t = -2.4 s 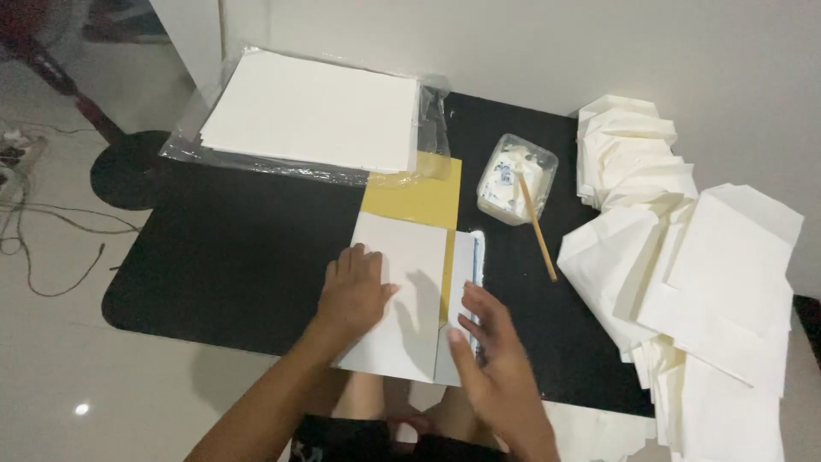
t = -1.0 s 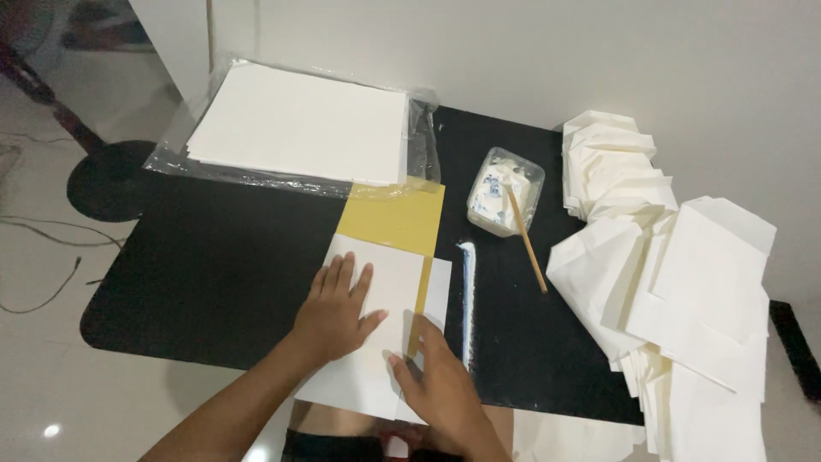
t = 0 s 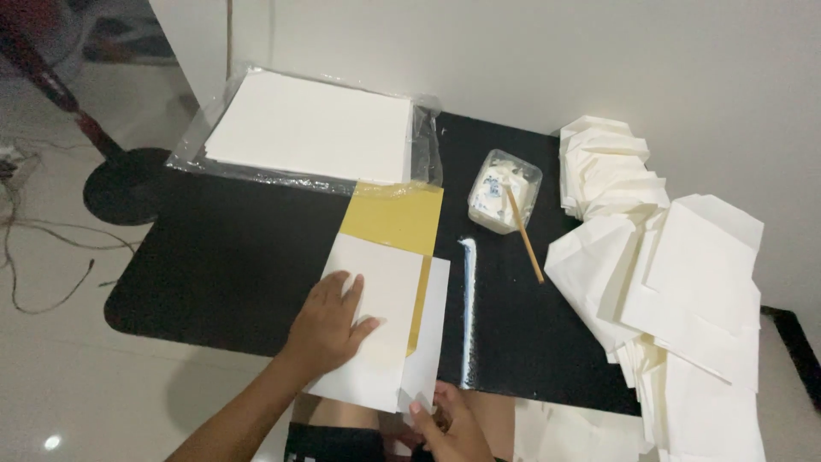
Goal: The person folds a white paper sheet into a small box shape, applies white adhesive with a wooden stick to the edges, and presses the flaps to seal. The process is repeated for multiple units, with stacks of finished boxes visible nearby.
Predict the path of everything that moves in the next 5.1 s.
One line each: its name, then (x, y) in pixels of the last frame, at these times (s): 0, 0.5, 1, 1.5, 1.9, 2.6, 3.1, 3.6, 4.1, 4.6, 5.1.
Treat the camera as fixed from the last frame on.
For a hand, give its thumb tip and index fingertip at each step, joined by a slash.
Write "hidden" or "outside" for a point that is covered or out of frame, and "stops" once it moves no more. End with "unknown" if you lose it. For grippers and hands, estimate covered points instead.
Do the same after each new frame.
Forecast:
white paper sheet: (377, 327) (374, 324) (383, 308) (384, 307) stops
left hand: (375, 323)/(359, 279) (368, 340)/(347, 282) (387, 324)/(366, 275) (381, 324)/(373, 289) (398, 296)/(395, 266) (424, 302)/(427, 262) (415, 285)/(418, 243) (417, 281)/(422, 240) (414, 283)/(429, 254) (413, 282)/(427, 254) (415, 284)/(426, 236)
right hand: (413, 402)/(421, 387) (411, 326)/(451, 307) (422, 295)/(436, 266) (417, 294)/(428, 267) (423, 287)/(434, 257) (425, 304)/(434, 266) (428, 271)/(431, 250) (432, 270)/(434, 248) (427, 293)/(429, 266) (431, 371)/(421, 322) (425, 438)/(417, 392)

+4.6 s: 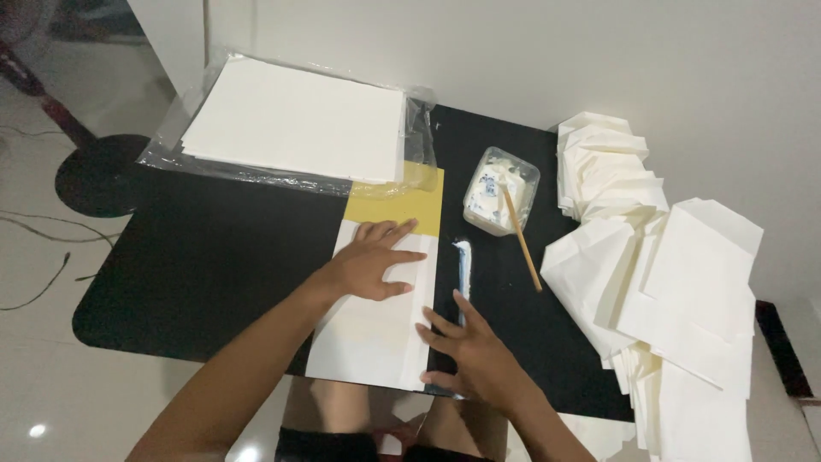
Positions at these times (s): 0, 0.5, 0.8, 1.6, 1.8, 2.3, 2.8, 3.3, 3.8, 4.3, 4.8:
white paper sheet: (377, 308) (379, 308) (377, 312) (399, 299) (399, 292) (395, 302) (396, 309) stops
wooden glue stick: (522, 237) (522, 237) (522, 237) (581, 161) (585, 150) (574, 157) (586, 202) (568, 213) (548, 209) (567, 223) (546, 231)
left hand: (412, 288)/(426, 258) (414, 289)/(424, 238) (413, 293)/(434, 271) (430, 305)/(451, 293) (421, 313)/(448, 285) (419, 313)/(446, 297) (426, 302)/(446, 292) (430, 299)/(450, 288) stops
right hand: (429, 380)/(419, 328) (424, 453)/(415, 403) (483, 385)/(478, 366) (573, 156)/(565, 159) (577, 144)/(572, 154) (565, 154)/(559, 166) (607, 181)/(584, 194) (550, 208)/(547, 215) (527, 209)/(530, 211) (534, 215)/(536, 220) (511, 223)/(518, 234)

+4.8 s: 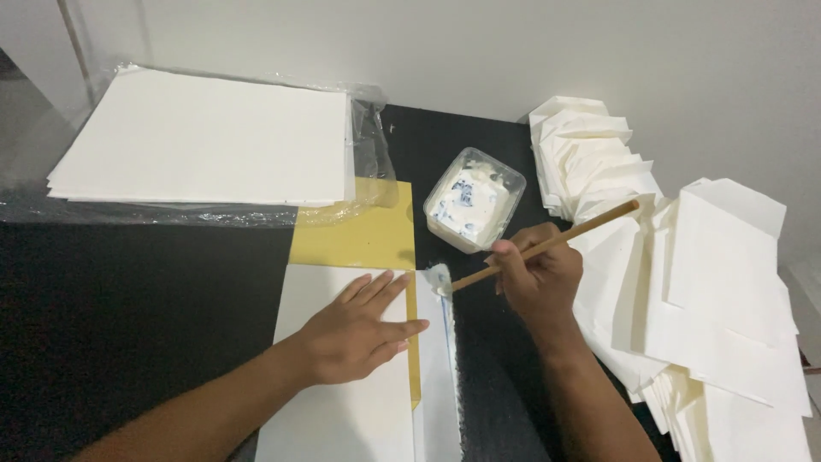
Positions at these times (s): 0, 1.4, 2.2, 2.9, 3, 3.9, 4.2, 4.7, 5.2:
wooden glue stick: (541, 248) (550, 266) (532, 237) (576, 255) (555, 255) (531, 240) (632, 236) (558, 211) (548, 216)
left hand: (405, 344)/(429, 326) (407, 345)/(429, 327) (409, 343)/(416, 289) (406, 343)/(428, 318) (406, 342)/(428, 317) (411, 365)/(429, 320) stops
right hand: (495, 243)/(505, 255) (501, 260)/(514, 264) (518, 214)/(525, 233) (536, 244)/(533, 244) (508, 252)/(509, 255) (502, 229)/(503, 249) (643, 220)/(607, 221) (531, 200)/(532, 193) (524, 210)/(522, 198)

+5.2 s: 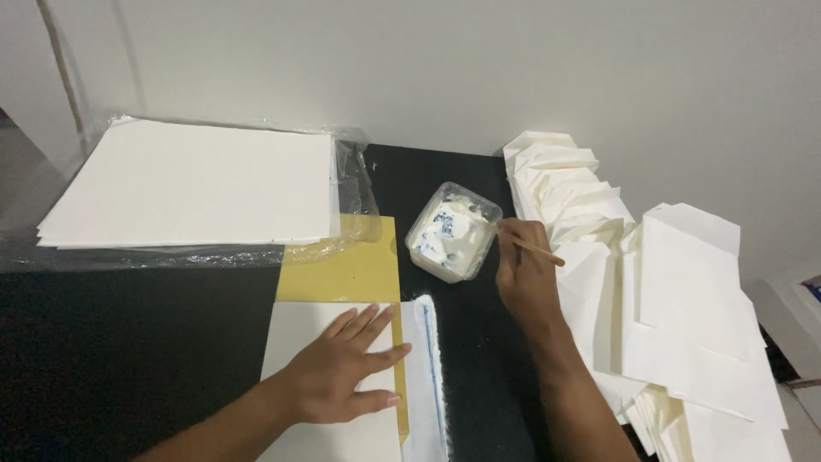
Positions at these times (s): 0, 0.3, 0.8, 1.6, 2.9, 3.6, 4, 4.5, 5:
white paper sheet: (353, 395) (352, 391) (352, 391) (350, 417) (345, 416) stops
wooden glue stick: (523, 243) (548, 236) (580, 234) (479, 284) (586, 450) (576, 457) (597, 452) outside outside
right hand: (501, 239)/(499, 227) (518, 227)/(519, 223) (577, 223)/(585, 221) (464, 290)/(465, 288) (539, 457)/(519, 413) outside/(510, 455) (550, 441)/(518, 426) outside outside

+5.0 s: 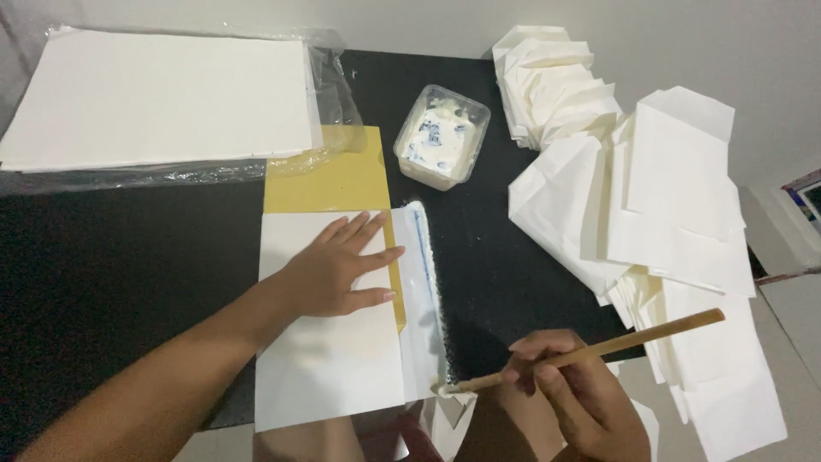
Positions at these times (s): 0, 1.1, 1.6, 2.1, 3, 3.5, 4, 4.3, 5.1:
wooden glue stick: (584, 353) (627, 357) (592, 329) (549, 315) (501, 293) (490, 278) (524, 271) (543, 274) (582, 304)
left hand: (390, 295)/(407, 251) (391, 295)/(407, 250) (392, 294)/(408, 250) (393, 293)/(408, 249) (392, 292)/(407, 250) (392, 291)/(407, 248) (393, 292)/(395, 233) stops
right hand: (541, 367)/(517, 354) (567, 359)/(557, 364) (541, 316)/(536, 317) (499, 302)/(498, 307) (464, 277)/(470, 274) (460, 264)/(461, 246) (492, 271)/(485, 250) (507, 282)/(496, 251) (532, 305)/(525, 287)

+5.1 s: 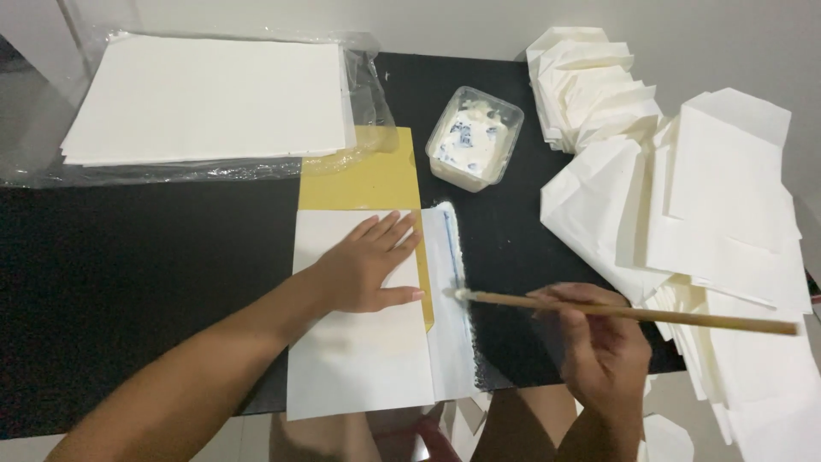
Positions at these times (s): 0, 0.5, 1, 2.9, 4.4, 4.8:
wooden glue stick: (622, 312) (601, 340) (607, 318) (512, 187) stops
left hand: (419, 294)/(423, 236) (418, 295)/(424, 235) (419, 294)/(425, 236) (417, 285)/(405, 212) (352, 289)/(319, 235) (359, 317)/(329, 245)
right hand: (566, 310)/(559, 291) (568, 358)/(538, 348) (559, 316)/(534, 308) (433, 399)/(412, 383) (393, 338)/(415, 298) (373, 337)/(411, 296)

